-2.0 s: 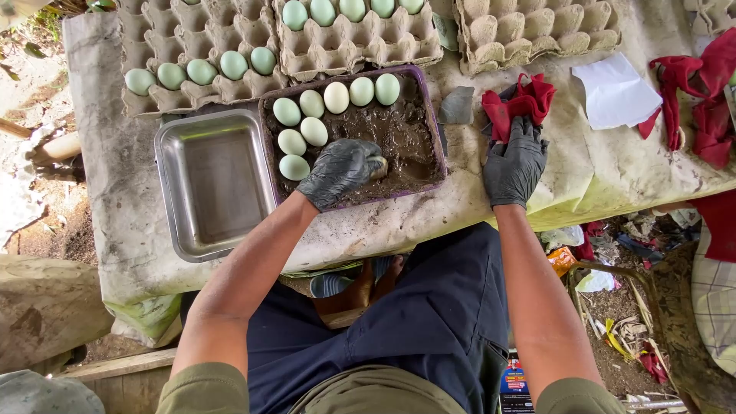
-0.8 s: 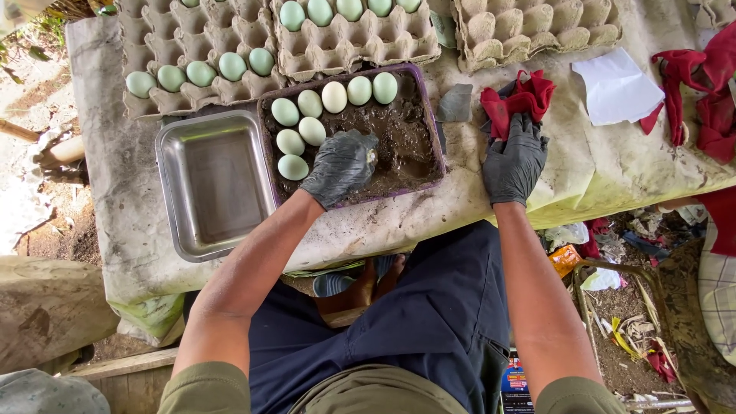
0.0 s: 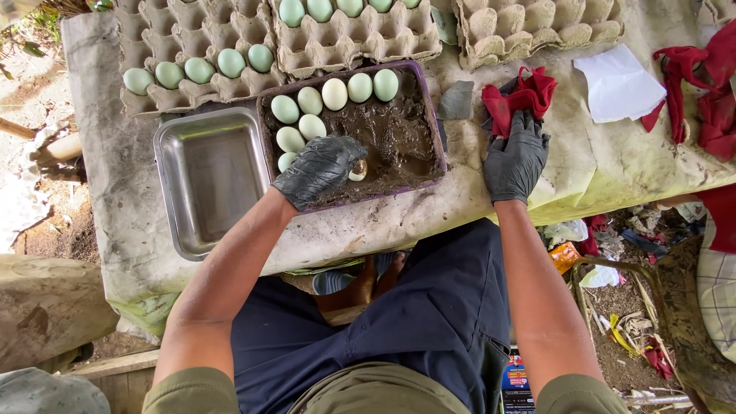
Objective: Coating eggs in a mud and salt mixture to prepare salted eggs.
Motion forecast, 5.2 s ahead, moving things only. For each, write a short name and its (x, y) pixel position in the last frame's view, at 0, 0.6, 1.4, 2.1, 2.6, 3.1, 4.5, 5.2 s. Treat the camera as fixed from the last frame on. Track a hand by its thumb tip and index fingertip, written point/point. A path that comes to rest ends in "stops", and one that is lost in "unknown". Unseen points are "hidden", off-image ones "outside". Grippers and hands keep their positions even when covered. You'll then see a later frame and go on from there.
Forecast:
pale duck egg: (357, 169) (368, 165) (392, 140) (382, 164) (377, 162) (369, 157) (374, 161) (377, 163)
left hand: (356, 161)/(357, 157) (371, 173)/(367, 154) (392, 149)/(392, 129) (378, 169)/(377, 162) (375, 172)/(377, 148) (340, 126)/(356, 127) (377, 165)/(380, 153) (382, 170)/(379, 154)

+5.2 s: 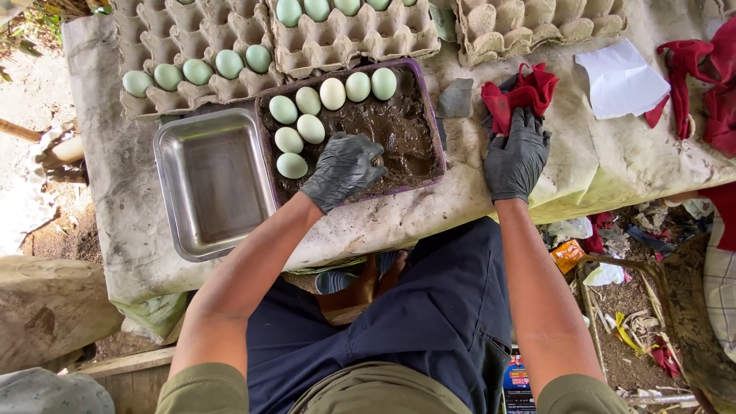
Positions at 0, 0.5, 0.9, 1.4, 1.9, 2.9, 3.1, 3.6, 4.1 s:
pale duck egg: (375, 162) (351, 172) (351, 172) (372, 167) (376, 162) (364, 169) (365, 168) (355, 159) (352, 170)
left hand: (380, 169)/(376, 153) (353, 168)/(342, 164) (352, 169)/(348, 158) (370, 167)/(372, 157) (380, 175)/(373, 150) (368, 160)/(351, 158) (373, 166)/(356, 160) (356, 150)/(352, 147) (351, 156)/(342, 151)

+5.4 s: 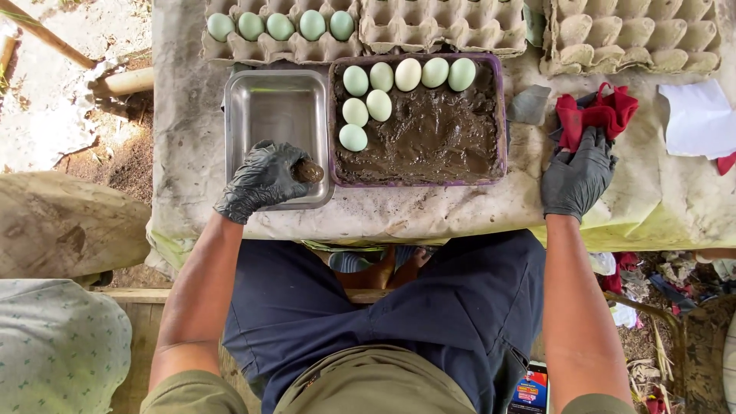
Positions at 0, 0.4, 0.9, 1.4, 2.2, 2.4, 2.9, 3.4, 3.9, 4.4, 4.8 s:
pale duck egg: (307, 171) (308, 178) (312, 188) stops
pale green duck egg: (378, 105) (378, 105) (378, 105) (378, 105) (403, 131) (405, 132) (422, 136) (415, 137) (418, 150) (419, 146) (400, 158)
left hand: (309, 187)/(303, 159) (312, 188)/(302, 176) (311, 155)/(309, 135) (348, 133)/(347, 107) (411, 131)/(412, 114) (404, 137)/(404, 124) (416, 138)/(416, 128) (414, 138)/(412, 127) (420, 149)/(416, 137) (417, 149)/(415, 139) (391, 155)/(388, 139)

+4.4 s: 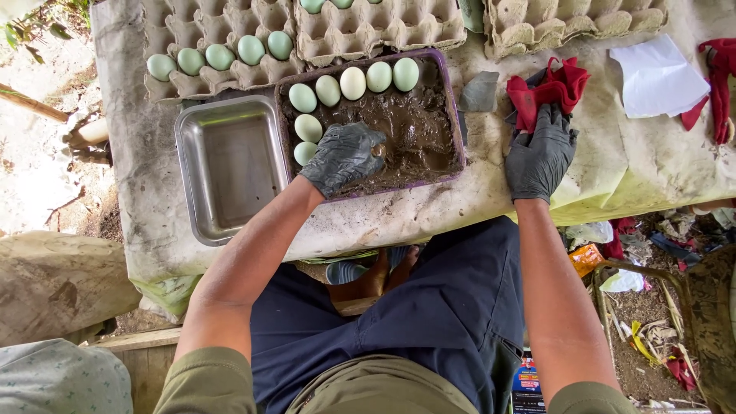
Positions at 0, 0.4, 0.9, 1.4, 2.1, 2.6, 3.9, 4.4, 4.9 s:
pale green duck egg: (375, 151) (356, 167) (382, 161) (373, 163) (371, 147) (386, 152) (387, 148) (363, 151) (385, 165)
left hand: (374, 154)/(371, 145) (348, 165)/(343, 149) (386, 167)/(384, 148) (371, 152)/(354, 150) (365, 143)/(362, 138) (392, 153)/(384, 145) (393, 148)/(386, 139) (352, 157)/(358, 140) (390, 158)/(389, 149)

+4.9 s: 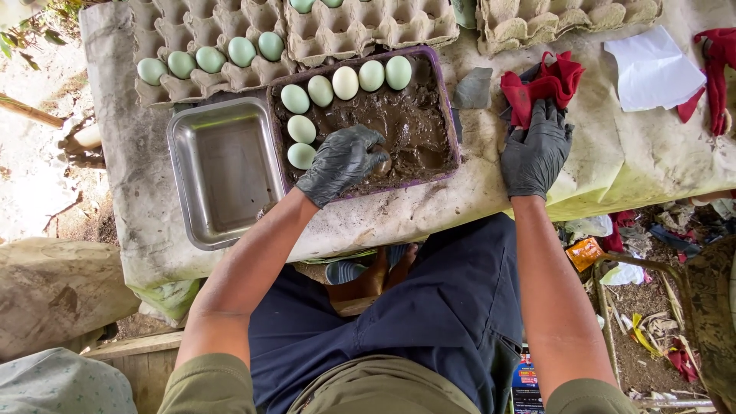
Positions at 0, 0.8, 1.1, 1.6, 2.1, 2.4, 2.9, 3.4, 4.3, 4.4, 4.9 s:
pale green duck egg: (379, 163) (378, 150) (383, 152) (380, 156) (381, 158) (376, 155) (269, 154) (267, 184) hidden hidden hidden
pale green duck egg: (301, 155) (301, 155) (301, 155) (301, 155) (301, 155) (301, 155) (301, 155) (301, 155) (305, 155) (320, 158) (330, 155)
left hand: (385, 156)/(383, 147) (382, 154)/(379, 140) (390, 148)/(389, 137) (383, 148)/(378, 138) (388, 172)/(375, 149) (384, 172)/(373, 142) (281, 177)/(271, 143) (271, 194)/(264, 178) (302, 158)/(301, 145) (315, 157)/(319, 146) (323, 159)/(329, 144)

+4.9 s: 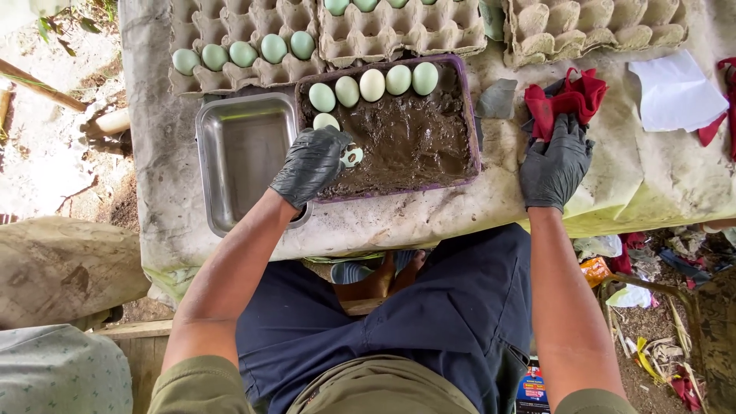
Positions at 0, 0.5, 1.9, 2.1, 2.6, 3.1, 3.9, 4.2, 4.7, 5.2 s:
pale green duck egg: (351, 155) (373, 162) (388, 144) (384, 149) (403, 162) (397, 156) (404, 154) (408, 156) (393, 165) (406, 156)
left hand: (343, 158)/(349, 144) (379, 165)/(383, 152) (386, 145)/(382, 138) (385, 150)/(378, 141) (411, 165)/(401, 150) (395, 172)/(392, 141) (398, 153)/(391, 144) (406, 154)/(416, 141) (395, 173)/(398, 148) (408, 167)/(403, 142)

